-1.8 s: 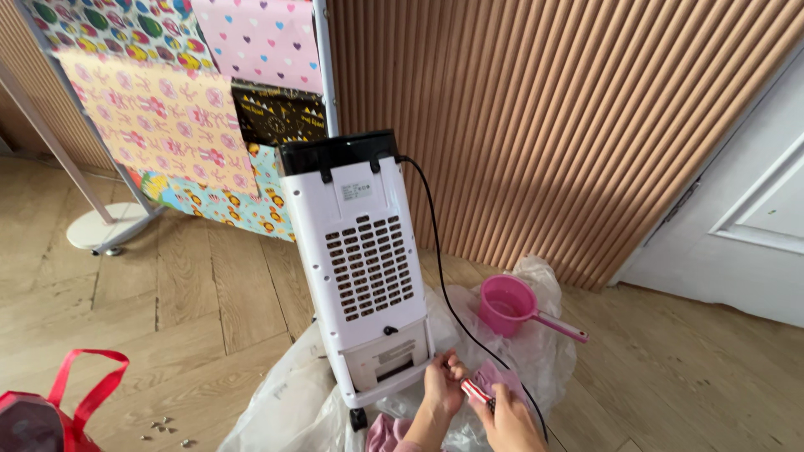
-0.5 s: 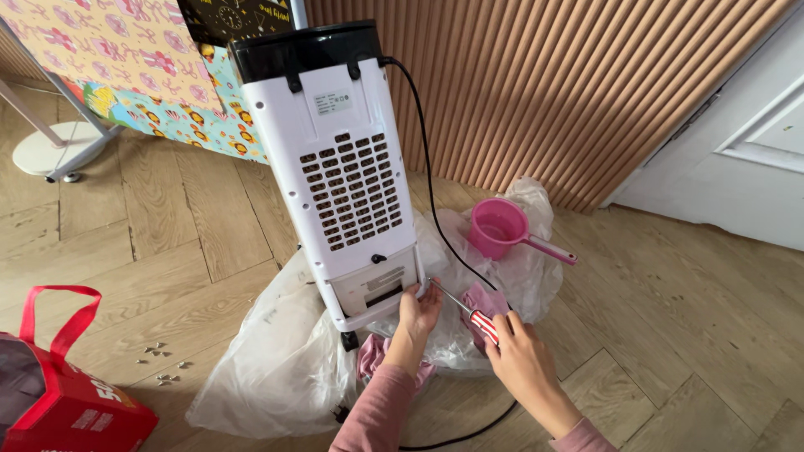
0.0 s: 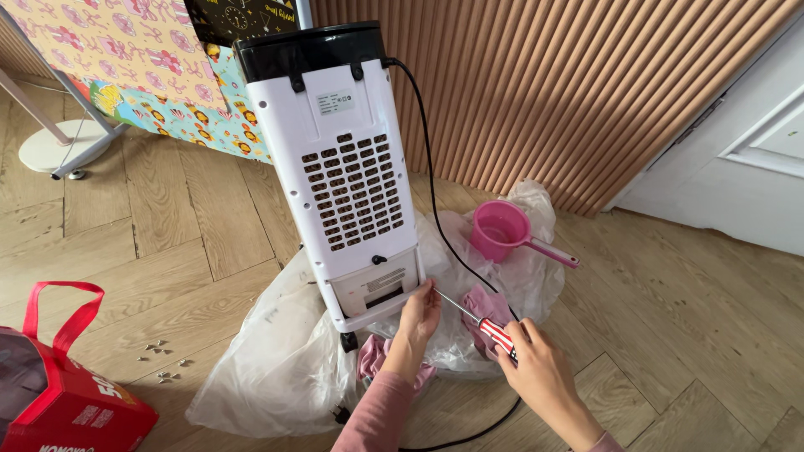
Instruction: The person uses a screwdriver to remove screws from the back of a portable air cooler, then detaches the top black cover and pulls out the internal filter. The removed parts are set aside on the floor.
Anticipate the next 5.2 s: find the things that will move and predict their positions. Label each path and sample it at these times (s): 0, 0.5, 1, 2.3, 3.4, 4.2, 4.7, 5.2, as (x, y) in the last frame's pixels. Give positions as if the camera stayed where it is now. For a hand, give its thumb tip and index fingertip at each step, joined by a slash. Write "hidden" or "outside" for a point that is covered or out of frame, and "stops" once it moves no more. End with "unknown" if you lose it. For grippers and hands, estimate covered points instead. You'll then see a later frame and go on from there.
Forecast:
red and white striped screwdriver: (490, 329) (474, 275) (420, 261) (419, 263) (433, 306) (427, 318) stops
glossy black top cover: (310, 51) (310, 51) (310, 51) (325, 53) (354, 100) (367, 102) (369, 97) (378, 98)
white vented back panel: (345, 177) (345, 177) (345, 177) (350, 183) (352, 218) (361, 227) (363, 226) (370, 226)
left hand: (427, 280)/(428, 278) (438, 288)/(438, 286) (336, 382)/(342, 372) (280, 61)/(250, 30) (316, 157)/(275, 113) (296, 223)/(287, 190) (274, 205)/(283, 190) (280, 218)/(287, 202)
right hand: (498, 346)/(511, 334) (460, 294)/(471, 283) (405, 275)/(428, 253) (406, 275)/(426, 259) (425, 316)/(441, 305) (421, 204)/(427, 178) (430, 175)/(427, 163) (435, 191)/(438, 180)

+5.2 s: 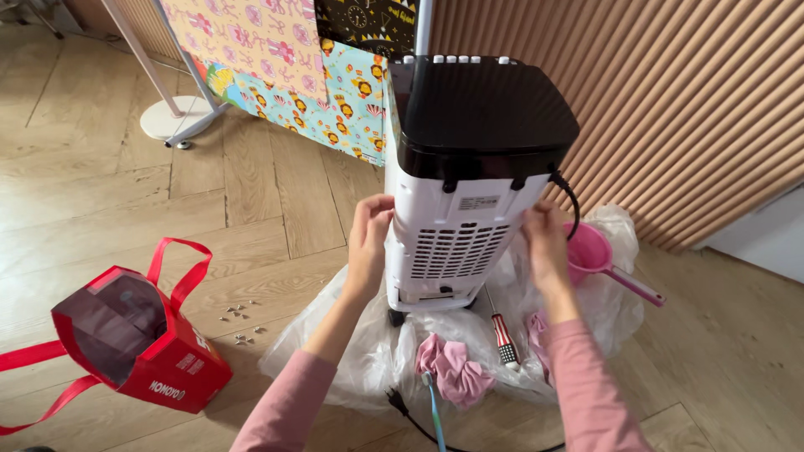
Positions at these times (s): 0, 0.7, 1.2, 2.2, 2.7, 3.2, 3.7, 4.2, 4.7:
white portable air cooler: (459, 211) (461, 218) (461, 227) (461, 234) (463, 212) (429, 203) (451, 206) (452, 202) (436, 207)
glossy black top cover: (481, 116) (481, 123) (487, 128) (493, 132) (498, 117) (429, 115) (444, 112) (455, 111) (458, 108)
white vented back panel: (461, 239) (462, 245) (464, 251) (463, 258) (469, 237) (458, 226) (477, 223) (480, 226) (464, 232)
left hand: (382, 219)/(389, 205) (401, 297)/(391, 278) (402, 298)/(389, 282) (410, 297)/(386, 284) (390, 289)/(384, 272) (413, 146)/(434, 131) (440, 156)/(449, 131) (448, 158)/(455, 136) (417, 165)/(423, 118)
right hand: (527, 213)/(528, 203) (474, 288)/(484, 275) (471, 295)/(483, 263) (461, 298)/(474, 271) (443, 320)/(457, 309) (394, 244)/(385, 226) (404, 239)/(402, 231) (411, 243)/(406, 232) (428, 243)/(429, 233)

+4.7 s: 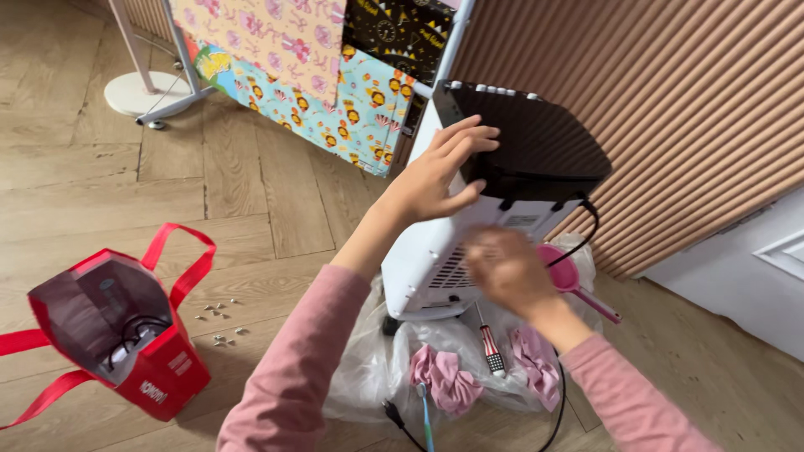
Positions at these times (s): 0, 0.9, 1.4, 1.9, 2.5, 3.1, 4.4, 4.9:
white portable air cooler: (477, 226) (495, 237) (506, 223) stops
glossy black top cover: (528, 141) (540, 154) (543, 144) (545, 140) (537, 142) (538, 133) (536, 117) (530, 109)
left hand: (479, 187)/(491, 145) (515, 171)/(548, 132) (492, 191)/(551, 129) (497, 200)/(547, 152) (500, 190)/(530, 137) (499, 175)/(518, 122) (501, 150)/(516, 96) (488, 129)/(502, 81)
right hand: (466, 259)/(471, 250) (567, 193)/(575, 156) (561, 212)/(565, 152) (562, 211)/(582, 155) (590, 196)/(583, 182) (572, 183)/(568, 178) (572, 155)/(570, 150) (571, 139)/(568, 144)

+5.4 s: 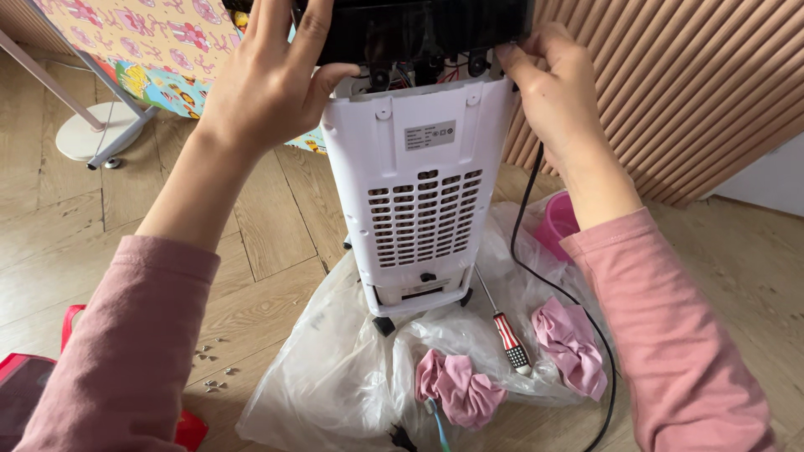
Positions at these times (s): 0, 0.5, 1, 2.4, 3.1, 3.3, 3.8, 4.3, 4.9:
glossy black top cover: (408, 23) (417, 36) (429, 102) (425, 92) (420, 86) (413, 82) (402, 77) stops
white vented back panel: (423, 197) (423, 197) (423, 197) (423, 197) (417, 267) (416, 270) (426, 277) (427, 277) (432, 266)
left hand: (349, 73)/outside (369, 102)/(336, 10) (373, 201)/(363, 127) (373, 203)/(360, 137) (367, 197)/(367, 120) (363, 198)/(369, 126) (359, 196)/(368, 126) (356, 196)/(366, 124) (358, 190)/(362, 125)
right hand: (504, 50)/(510, 63) (512, 79)/(511, 75) (529, 162)/(526, 154) (535, 163)/(539, 144) (410, 255)/(430, 216) (413, 258)/(432, 232) (420, 281)/(436, 257) (415, 280)/(432, 254) (452, 227)/(479, 186)

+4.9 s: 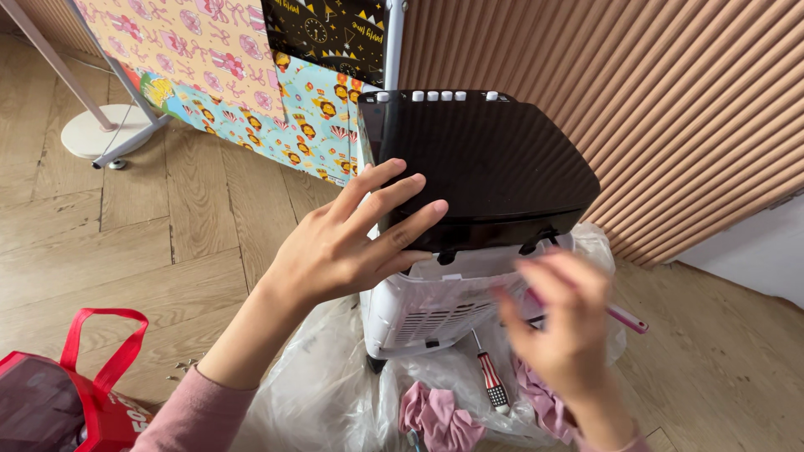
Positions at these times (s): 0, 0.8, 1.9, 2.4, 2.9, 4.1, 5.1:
white vented back panel: (452, 305) (452, 305) (452, 305) (452, 305) (452, 305) (437, 315) (441, 315)
black power cord: (534, 319) (541, 315) (554, 306) (548, 317) (557, 318) (563, 311) (539, 313)
left hand: (421, 249)/(445, 204) (415, 253)/(442, 203) (414, 259)/(434, 209) (416, 262)/(435, 209) (427, 265)/(442, 217) (583, 279)/(584, 268) (569, 287)/(577, 259)
right hand: (494, 289)/(528, 261) (586, 261)/(573, 243) (556, 279)/(577, 248) (554, 277)/(575, 247) (556, 271)/(581, 248) (570, 275)/(588, 249) (571, 260)/(597, 263)

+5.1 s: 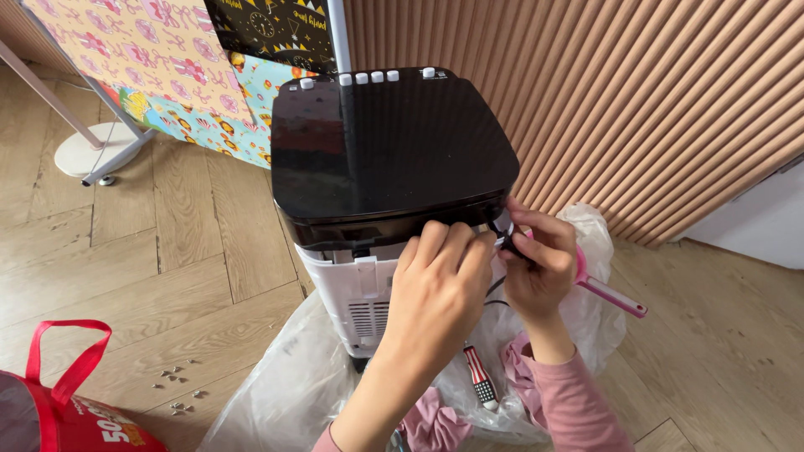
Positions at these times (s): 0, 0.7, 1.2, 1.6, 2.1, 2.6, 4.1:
glossy black top cover: (392, 153) (392, 153) (392, 153) (392, 153) (407, 165) (357, 182) (357, 182)
white vented back panel: (377, 305) (379, 299) (378, 300) (370, 306) (394, 326) (393, 332) (427, 277)
black power cord: (492, 299) (504, 232) (513, 275) (497, 321) (432, 395) stops
left hand: (484, 264)/(487, 234) (508, 255)/(489, 247) (499, 254)/(480, 226) (480, 270)/(477, 238) (420, 251)/(433, 184) (374, 245)/(397, 205) (353, 333)/(336, 325)
right hand: (501, 239)/(522, 239) (519, 241)/(551, 226) (548, 207)/(557, 189) (516, 220)/(515, 203) (415, 309)/(432, 264) (438, 280)/(456, 271) (433, 321)/(445, 298)

